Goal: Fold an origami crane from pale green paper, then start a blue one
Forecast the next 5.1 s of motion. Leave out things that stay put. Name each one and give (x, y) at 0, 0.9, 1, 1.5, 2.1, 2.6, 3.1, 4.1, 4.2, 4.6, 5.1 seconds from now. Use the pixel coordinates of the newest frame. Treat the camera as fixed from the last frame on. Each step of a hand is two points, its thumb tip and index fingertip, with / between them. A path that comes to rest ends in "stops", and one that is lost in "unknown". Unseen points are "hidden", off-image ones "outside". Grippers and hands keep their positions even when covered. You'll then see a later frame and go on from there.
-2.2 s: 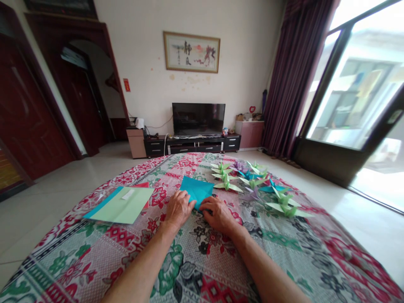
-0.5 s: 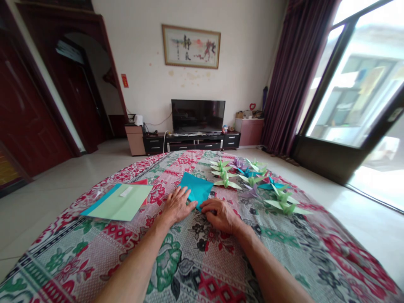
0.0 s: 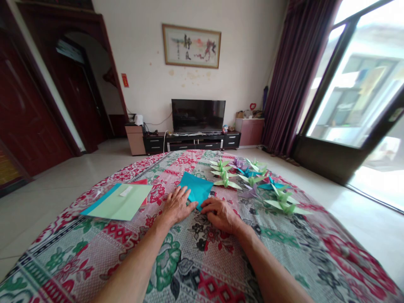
left hand: (195, 202)/(191, 191) (196, 203)/(190, 190) (196, 203)/(191, 190) (196, 204)/(191, 190) (196, 203)/(191, 190) (195, 201)/(192, 191) (195, 201)/(192, 190) (193, 199)/(191, 191) (192, 198)/(191, 190) (192, 197)/(192, 191) (190, 196)/(192, 191)
right hand: (210, 214)/(199, 216) (212, 214)/(199, 216) (211, 214)/(199, 216) (211, 215)/(199, 216) (211, 215)/(199, 216) (211, 215)/(200, 217) (208, 215)/(195, 210) (206, 215)/(197, 218) (205, 214)/(197, 217) (197, 204)/(192, 202) (194, 205)/(192, 209)

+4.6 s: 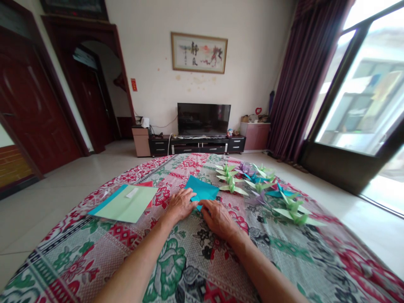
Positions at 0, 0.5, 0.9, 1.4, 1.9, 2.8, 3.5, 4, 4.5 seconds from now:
blue folded origami paper: (202, 190) (202, 189) (202, 190) (201, 190) (203, 190) (202, 197) (204, 201) stops
left hand: (198, 201)/(197, 195) (195, 200)/(197, 195) (191, 195)/(194, 194) (184, 189)/(187, 188) (184, 188)/(188, 188) (191, 203)/(197, 203) (191, 207)/(198, 210) (197, 207)/(192, 214) (196, 209)/(193, 213)
right hand: (203, 209)/(197, 206) (199, 210)/(197, 213) (199, 211)/(195, 213) (199, 210)/(195, 213) (198, 212)/(196, 216) (222, 209)/(211, 204) (216, 208)/(210, 206) (216, 201)/(214, 191) (217, 204)/(211, 203)

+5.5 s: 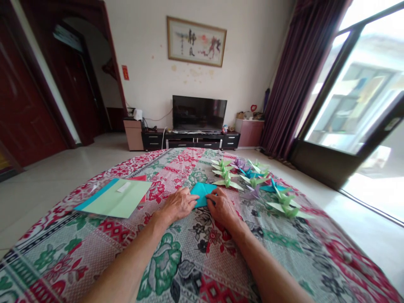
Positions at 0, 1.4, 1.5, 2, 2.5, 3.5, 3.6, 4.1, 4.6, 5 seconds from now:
left hand: (195, 202)/(198, 201) (195, 202)/(197, 201) (195, 202)/(197, 201) (195, 202)/(198, 199) (188, 202)/(196, 198) (179, 210)/(187, 203) (178, 211)/(185, 203) (182, 208)/(183, 207) (179, 210)/(182, 210) (176, 210)/(182, 209)
right hand: (209, 199)/(205, 198) (209, 199)/(205, 199) (208, 199)/(205, 199) (206, 198)/(205, 203) (202, 198)/(198, 198) (198, 199)/(198, 199) (197, 200)/(199, 199) (194, 202)/(199, 197) stops

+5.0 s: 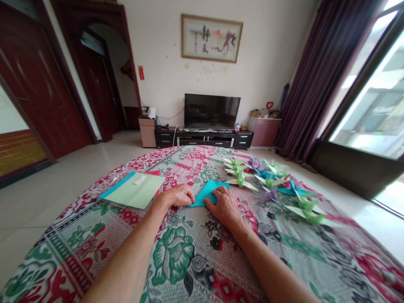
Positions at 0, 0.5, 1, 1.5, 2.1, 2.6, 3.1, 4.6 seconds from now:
left hand: (189, 206)/(194, 205) (189, 205)/(191, 206) (192, 207)/(192, 207) (190, 207)/(190, 209) (196, 205)/(194, 208) (195, 207)/(196, 206) (198, 205)/(190, 208) (199, 205)/(199, 207)
right hand: (206, 199)/(211, 194) (206, 199)/(211, 194) (207, 199)/(211, 195) (206, 199)/(211, 194) (206, 199)/(212, 194) (207, 199)/(212, 193) (207, 199)/(212, 194) (229, 196)/(227, 194)

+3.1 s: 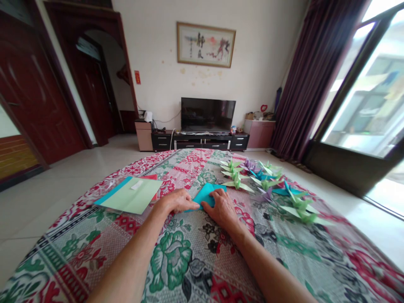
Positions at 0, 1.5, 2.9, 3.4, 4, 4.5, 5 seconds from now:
blue folded origami paper: (206, 194) (210, 196) (202, 195) (207, 198) (203, 204) (202, 197) (203, 194)
left hand: (195, 208)/(188, 211) (196, 208)/(196, 210) (192, 198)/(192, 194) (200, 206)/(197, 209) (193, 199)/(199, 194) (190, 202)/(197, 197) (182, 198)/(195, 197)
right hand: (204, 202)/(209, 196) (226, 198)/(223, 196) (212, 207)/(207, 195) (225, 199)/(219, 197) (212, 211)/(210, 190) (196, 223)/(198, 211) (219, 212)/(210, 211)

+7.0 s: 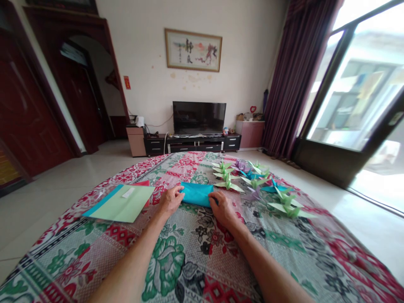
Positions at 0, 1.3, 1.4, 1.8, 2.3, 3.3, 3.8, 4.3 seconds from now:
left hand: (182, 194)/(183, 188) (194, 201)/(192, 205) (194, 201)/(193, 202) (188, 199)/(190, 194) (192, 206)/(190, 193) stops
right hand: (210, 199)/(207, 198) (200, 207)/(203, 214) (199, 206)/(202, 214) (201, 217)/(194, 219) (209, 219)/(199, 222) (205, 223)/(192, 219) stops

